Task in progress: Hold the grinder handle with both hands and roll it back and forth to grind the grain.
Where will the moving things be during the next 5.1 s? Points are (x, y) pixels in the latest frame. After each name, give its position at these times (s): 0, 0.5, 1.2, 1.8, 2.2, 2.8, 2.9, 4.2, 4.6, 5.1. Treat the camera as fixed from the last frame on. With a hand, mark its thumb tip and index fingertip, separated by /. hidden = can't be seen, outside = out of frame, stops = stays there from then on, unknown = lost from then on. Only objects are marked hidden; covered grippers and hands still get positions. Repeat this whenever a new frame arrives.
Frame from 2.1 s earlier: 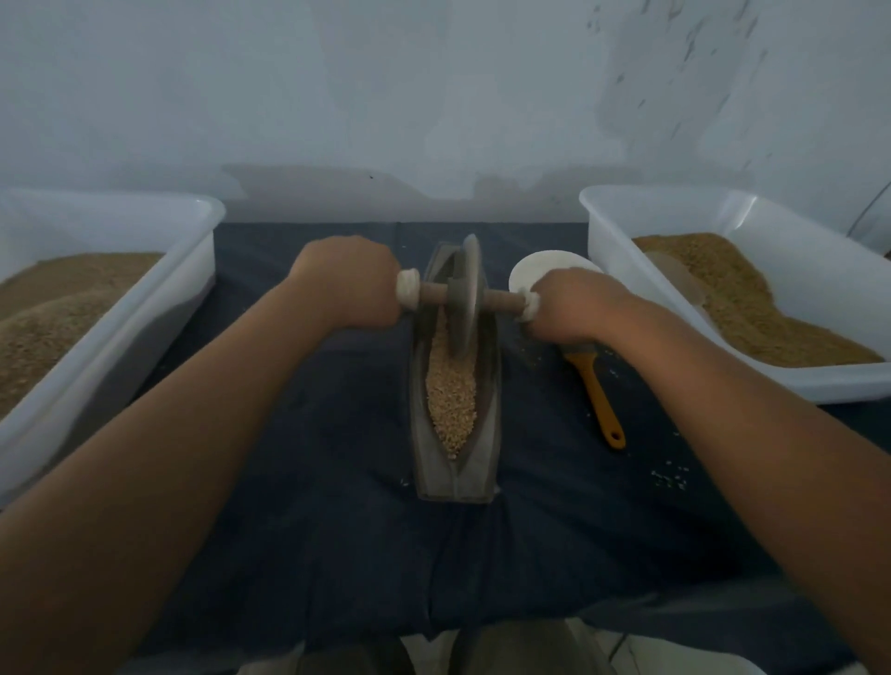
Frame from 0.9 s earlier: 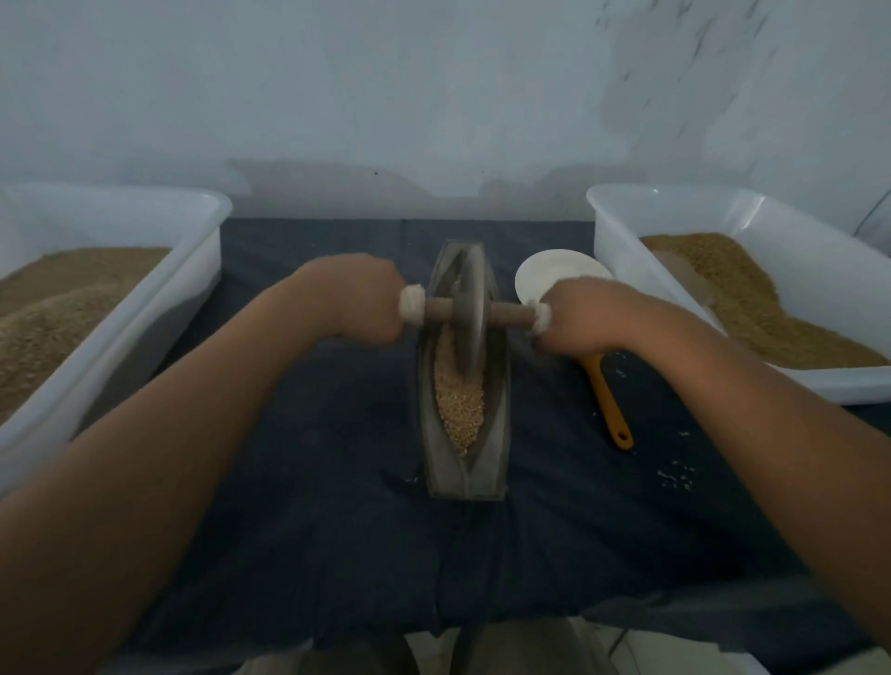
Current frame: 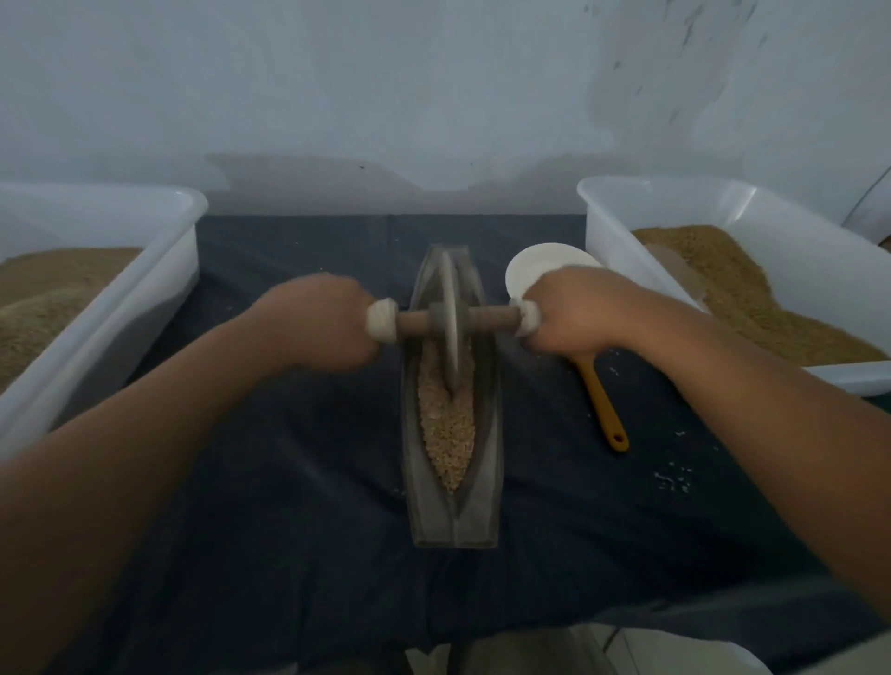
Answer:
metal grinding wheel with wooden handle: (451, 320) (461, 359) (447, 295) (453, 290) (454, 341) (456, 330) (453, 294) (445, 330) (454, 294) (457, 300)
left hand: (371, 343)/(346, 341) (360, 376)/(337, 369) (376, 318)/(349, 318) (386, 304)/(360, 300) (365, 364)/(338, 358) (370, 347)/(347, 343) (383, 310)/(357, 307) (361, 361)/(342, 359) (378, 314)/(355, 310) (383, 318)/(359, 314)
right hand: (525, 337)/(550, 344) (540, 404)/(567, 400) (523, 321)/(540, 320) (517, 319)/(533, 321) (529, 368)/(549, 370) (528, 363)/(550, 363) (520, 318)/(539, 323) (526, 347)/(545, 349) (519, 318)/(538, 322) (522, 327)/(542, 333)

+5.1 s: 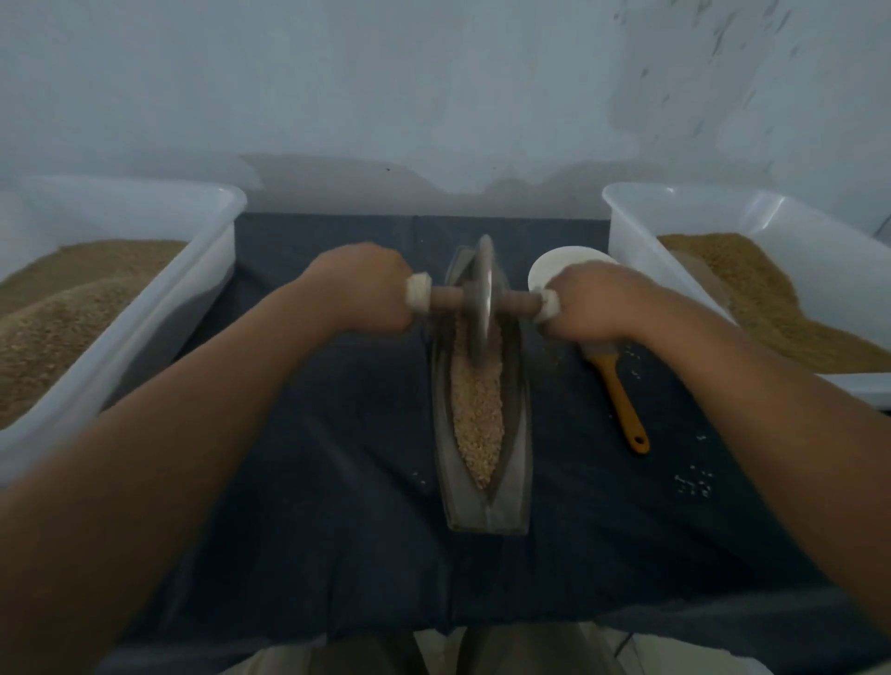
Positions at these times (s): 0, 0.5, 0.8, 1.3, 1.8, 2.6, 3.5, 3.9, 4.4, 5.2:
metal grinding wheel with wooden handle: (482, 299) (478, 336) (480, 328) (483, 313) (476, 296) (475, 358) (486, 287) (484, 349) (481, 370) (484, 288)
left hand: (410, 315)/(388, 310) (396, 353)/(371, 350) (395, 344)/(375, 338) (406, 317)/(383, 314) (406, 307)/(383, 308) (386, 371)/(350, 373) (425, 297)/(391, 294) (390, 358)/(363, 359) (385, 373)/(351, 378) (419, 297)/(387, 289)
right hand: (545, 328)/(564, 334) (550, 367)/(573, 368) (548, 361)/(568, 364) (548, 352)/(566, 353) (552, 326)/(568, 326) (557, 362)/(594, 373) (547, 293)/(565, 309) (550, 349)/(582, 365) (567, 373)/(599, 390) (550, 294)/(572, 313)

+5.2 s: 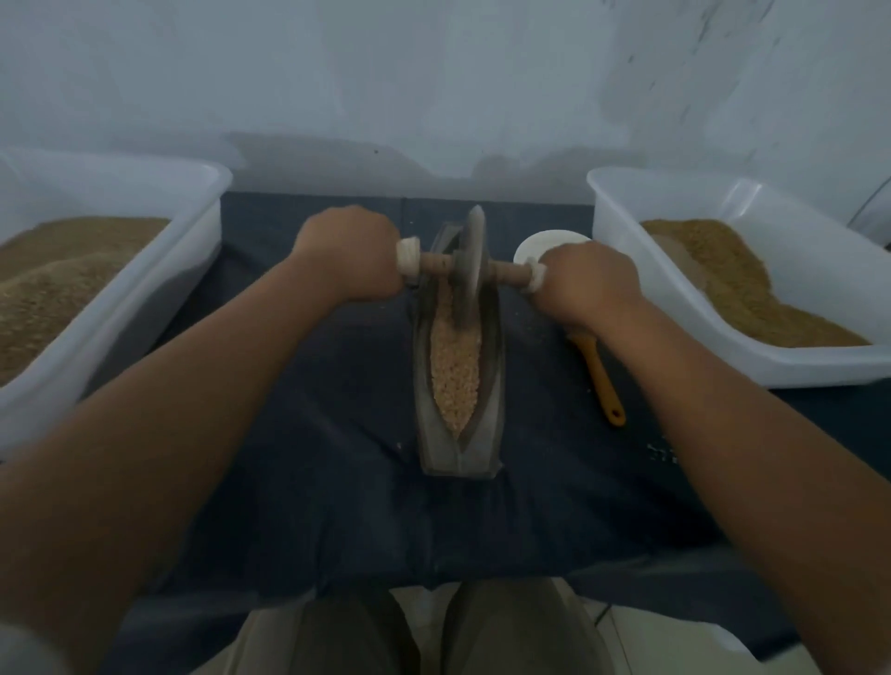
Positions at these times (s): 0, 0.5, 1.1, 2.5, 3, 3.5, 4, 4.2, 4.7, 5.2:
metal grinding wheel with wooden handle: (471, 267) (469, 296) (466, 295) (450, 315) (453, 296) (469, 268) (454, 271) (453, 313) (464, 285) (463, 273)
left hand: (406, 276)/(375, 267) (391, 303)/(364, 301) (385, 312)/(361, 307) (369, 337)/(347, 336) (380, 317)/(356, 316) (395, 272)/(378, 265) (392, 284)/(368, 285) (373, 330)/(347, 331) (388, 292)/(368, 292) (396, 282)/(372, 280)
right hand: (534, 274)/(555, 293) (529, 302)/(553, 317) (527, 287)/(552, 309) (524, 304)/(556, 322) (524, 284)/(553, 308) (525, 270)/(543, 295) (528, 265)/(547, 284) (527, 305)/(556, 320) (528, 290)/(549, 306) (525, 274)/(546, 294)

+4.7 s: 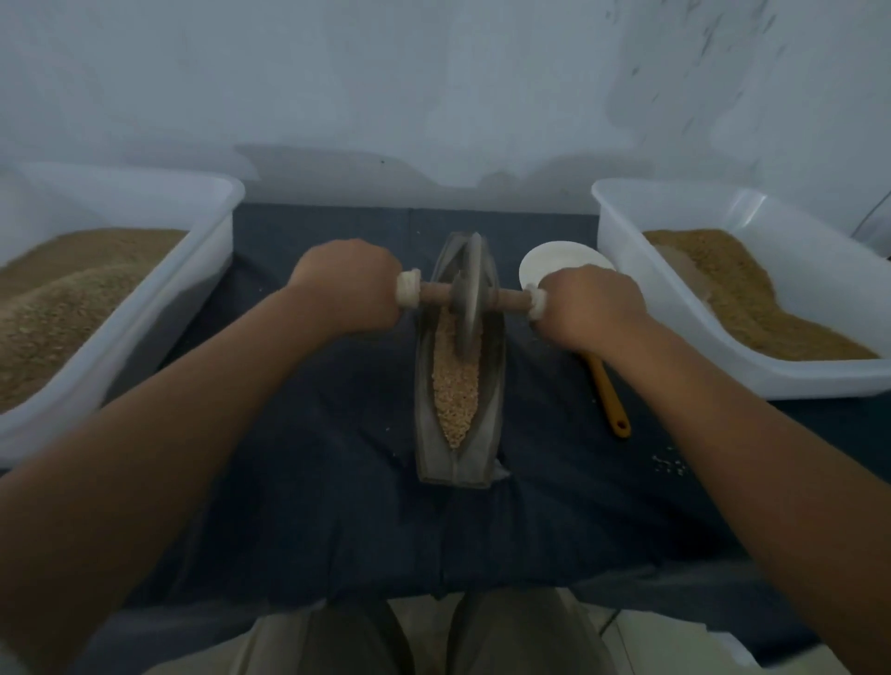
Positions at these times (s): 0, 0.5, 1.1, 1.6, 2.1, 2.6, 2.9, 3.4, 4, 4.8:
metal grinding wheel with wooden handle: (471, 296) (470, 285) (468, 291) (470, 286) (474, 297) (472, 330) (460, 333) (464, 302) (468, 317) (464, 345)
left hand: (396, 303)/(376, 304) (403, 294)/(381, 292) (398, 299)/(377, 298) (401, 291)/(382, 289) (404, 291)/(370, 290) (386, 338)/(363, 335) (380, 350)/(354, 352) (397, 311)/(370, 316) (393, 324)/(368, 323) (383, 353)/(350, 355)
right hand: (534, 301)/(554, 317) (531, 285)/(552, 305) (528, 287)/(552, 309) (526, 288)/(549, 307) (523, 298)/(545, 322) (523, 328)/(550, 349) (527, 306)/(557, 340) (529, 288)/(557, 313) (529, 309)/(556, 332) (526, 340)/(561, 358)

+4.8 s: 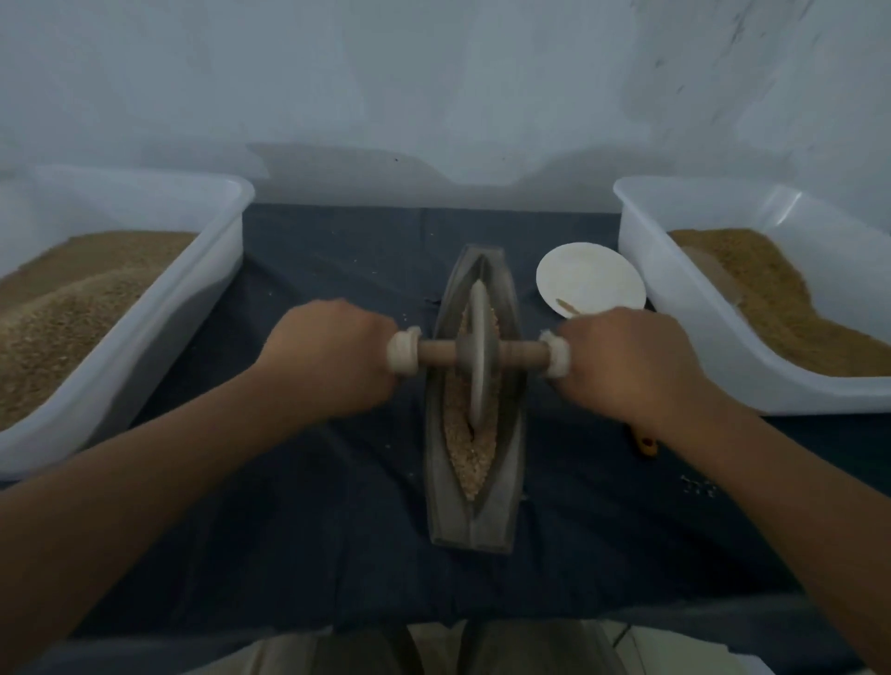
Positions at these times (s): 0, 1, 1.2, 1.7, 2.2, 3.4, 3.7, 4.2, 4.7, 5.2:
metal grinding wheel with wooden handle: (479, 353) (480, 372) (479, 328) (480, 353) (485, 379) (486, 381) (499, 284) (488, 301) (487, 321) (491, 364)
left hand: (394, 362)/(360, 364) (379, 382)/(351, 379) (397, 335)/(371, 337) (385, 362)/(357, 363) (380, 384)/(350, 381) (391, 382)/(355, 380) (430, 281)/(410, 274) (417, 300)/(392, 301) (411, 316)/(381, 322) (391, 363)/(363, 363)
right hand: (545, 349)/(581, 368) (555, 371)/(593, 387) (541, 320)/(573, 343) (551, 356)/(581, 372) (561, 373)/(597, 396) (564, 386)/(606, 394) (545, 291)/(563, 313) (548, 295)/(569, 319) (548, 314)/(574, 338) (557, 367)/(587, 387)

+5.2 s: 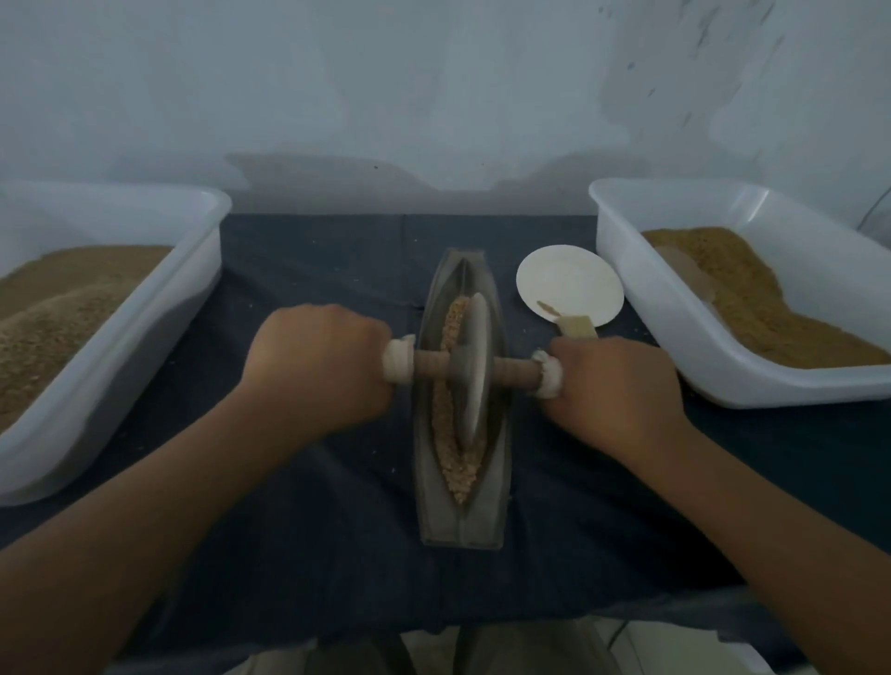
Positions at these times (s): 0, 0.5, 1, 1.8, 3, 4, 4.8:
metal grinding wheel with wooden handle: (472, 369) (473, 381) (468, 368) (472, 351) (467, 321) (472, 380) (472, 291)
left hand: (373, 371)/(344, 372) (371, 379)/(344, 376) (377, 376)/(350, 373) (387, 354)/(359, 355) (391, 337)/(364, 338) (377, 381)/(341, 380) (404, 298)/(383, 305)
right hand: (537, 369)/(567, 387) (541, 379)/(570, 397) (534, 362)/(568, 381) (529, 351)/(553, 369) (524, 313)/(551, 334) (542, 378)/(574, 396) (520, 281)/(544, 305)

